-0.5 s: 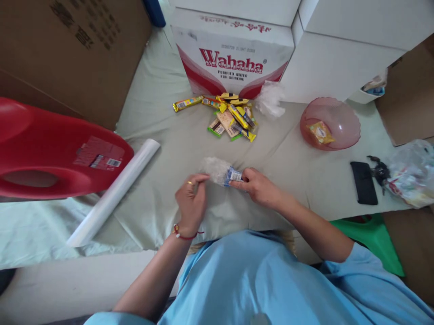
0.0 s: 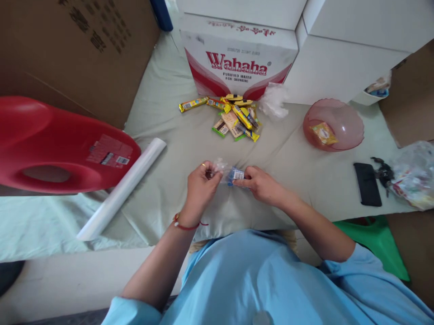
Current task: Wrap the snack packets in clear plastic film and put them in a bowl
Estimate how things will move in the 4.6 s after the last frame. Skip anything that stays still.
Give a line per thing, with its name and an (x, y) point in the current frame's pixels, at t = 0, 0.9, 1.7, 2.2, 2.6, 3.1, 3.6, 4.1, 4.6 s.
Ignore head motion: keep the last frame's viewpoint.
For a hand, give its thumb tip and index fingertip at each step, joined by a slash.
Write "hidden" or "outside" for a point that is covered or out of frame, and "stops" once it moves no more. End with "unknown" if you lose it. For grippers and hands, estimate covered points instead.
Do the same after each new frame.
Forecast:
blue snack packet: (235, 176) (242, 176) (229, 174) (240, 188) (261, 181) (296, 145) (321, 120) stops
clear plastic film sheet: (224, 172) (255, 179) (246, 183) (238, 186) (259, 181) hidden hidden hidden hidden
clear plastic film sheet: hidden hidden hidden hidden hidden hidden hidden (274, 103) (272, 165)
left hand: (223, 172)/(221, 174) (247, 196)/(257, 183) (224, 206)/(232, 199) (230, 194)/(230, 183) (238, 198)/(238, 191) (194, 215)/(197, 211) (194, 214)/(200, 210) (194, 217)/(201, 210) (202, 208)/(207, 207)
right hand: (243, 184)/(234, 187) (268, 188)/(268, 188) (228, 179)/(230, 177) (248, 179)/(241, 175) (270, 180)/(266, 170) unknown

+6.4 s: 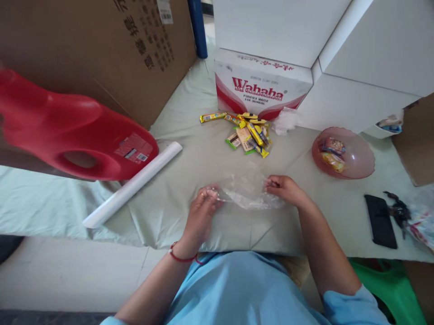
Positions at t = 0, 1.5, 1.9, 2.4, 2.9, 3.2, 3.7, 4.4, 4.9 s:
clear plastic film sheet: (247, 188) (249, 182) (257, 188) (257, 193) (259, 199) (261, 200) (251, 202) stops
left hand: (216, 191)/(216, 199) (216, 193)/(212, 197) (239, 210)/(244, 197) (214, 209)/(218, 218) (230, 199)/(229, 190) (227, 202)/(239, 190) (235, 203)/(232, 181) stops
right hand: (263, 188)/(265, 188) (287, 190)/(285, 192) (286, 190)/(283, 191) (291, 189)/(290, 190) (290, 192)/(290, 189) (296, 200)/(295, 197) (299, 183)/(301, 175) (256, 165)/(253, 159) (248, 149)/(255, 141)

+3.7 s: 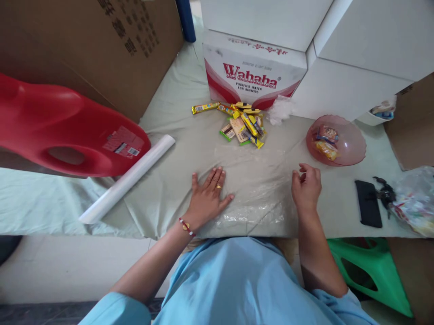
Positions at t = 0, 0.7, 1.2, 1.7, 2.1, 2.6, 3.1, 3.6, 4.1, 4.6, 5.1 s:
green-edged cracker packet: (228, 132) (228, 132) (228, 132) (228, 132) (223, 130) (258, 157) (248, 187) (248, 187) hidden hidden hidden
green-edged cracker packet: (240, 130) (240, 130) (240, 128) (232, 129) (226, 127) (265, 154) (269, 165) (268, 177) (247, 186) (247, 184) (245, 182)
right hand: (293, 172)/(294, 164) (251, 155)/(247, 149) (242, 139)/(250, 132) (241, 127)/(235, 125) (238, 132)/(234, 124) (260, 167)/(261, 161) (269, 177)/(269, 165) (273, 179)/(264, 171) (252, 184)/(251, 170) (252, 193)/(248, 176) (249, 191)/(247, 170)

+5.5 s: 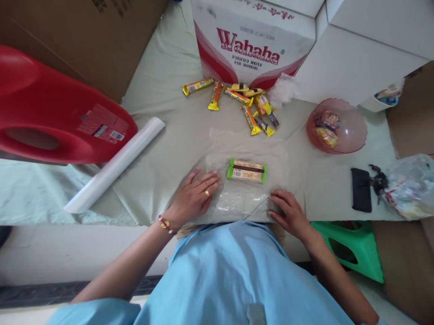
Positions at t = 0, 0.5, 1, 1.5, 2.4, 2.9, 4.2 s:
clear plastic film sheet: (245, 181) (245, 165) (245, 161) (252, 164) (240, 156) (226, 156) (264, 168)
green-edged cracker packet: (247, 172) (247, 172) (247, 172) (251, 172) (252, 169) (245, 169) (255, 167)
left hand: (210, 193)/(224, 182) (209, 171)/(209, 174) (193, 160)/(197, 152) (245, 178)/(252, 168) (245, 174)/(249, 165) (244, 174)/(247, 168) (250, 180)/(252, 173)
right hand: (270, 211)/(268, 199) (277, 176)/(274, 178) unknown

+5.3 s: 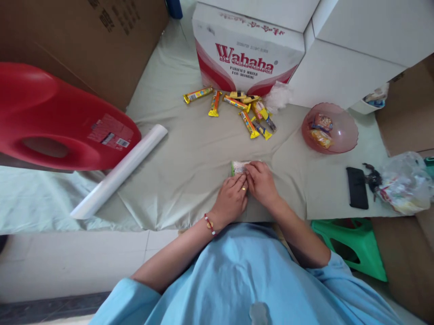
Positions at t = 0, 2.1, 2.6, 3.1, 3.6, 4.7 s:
green-edged cracker packet: (241, 169) hidden (326, 132) stops
clear plastic film sheet: hidden hidden hidden (295, 112) (264, 176) (230, 185)
crumpled plastic film pile: (278, 97) (278, 97) (278, 97) (277, 114) (283, 122) (280, 106)
left hand: (243, 193)/(251, 182) (197, 205)/(204, 201) (198, 203)/(204, 201) (197, 206)/(205, 202) (239, 200)/(235, 183) (220, 192)/(223, 189)

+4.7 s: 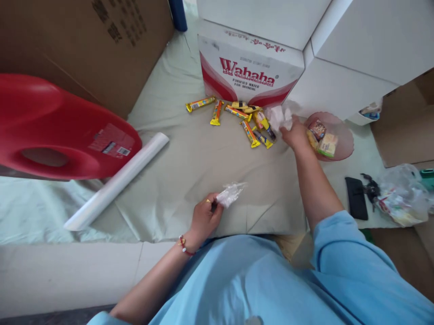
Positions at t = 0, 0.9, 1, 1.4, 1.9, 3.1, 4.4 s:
clear plastic film sheet: (231, 194) (244, 183) (246, 184) (245, 177) (243, 171) (261, 173) (241, 188)
left hand: (220, 202)/(222, 198) (233, 166)/(232, 171) (234, 167)/(234, 171) (226, 164)/(225, 167) (235, 170)/(233, 171) (245, 191)/(238, 160) (230, 181)/(227, 185)
right hand: (282, 125)/(289, 116) (261, 188)/(259, 190) (270, 183)/(264, 179) (252, 173)/(252, 174) (255, 175)/(255, 170) (266, 192)/(260, 196) (256, 175)/(258, 168)

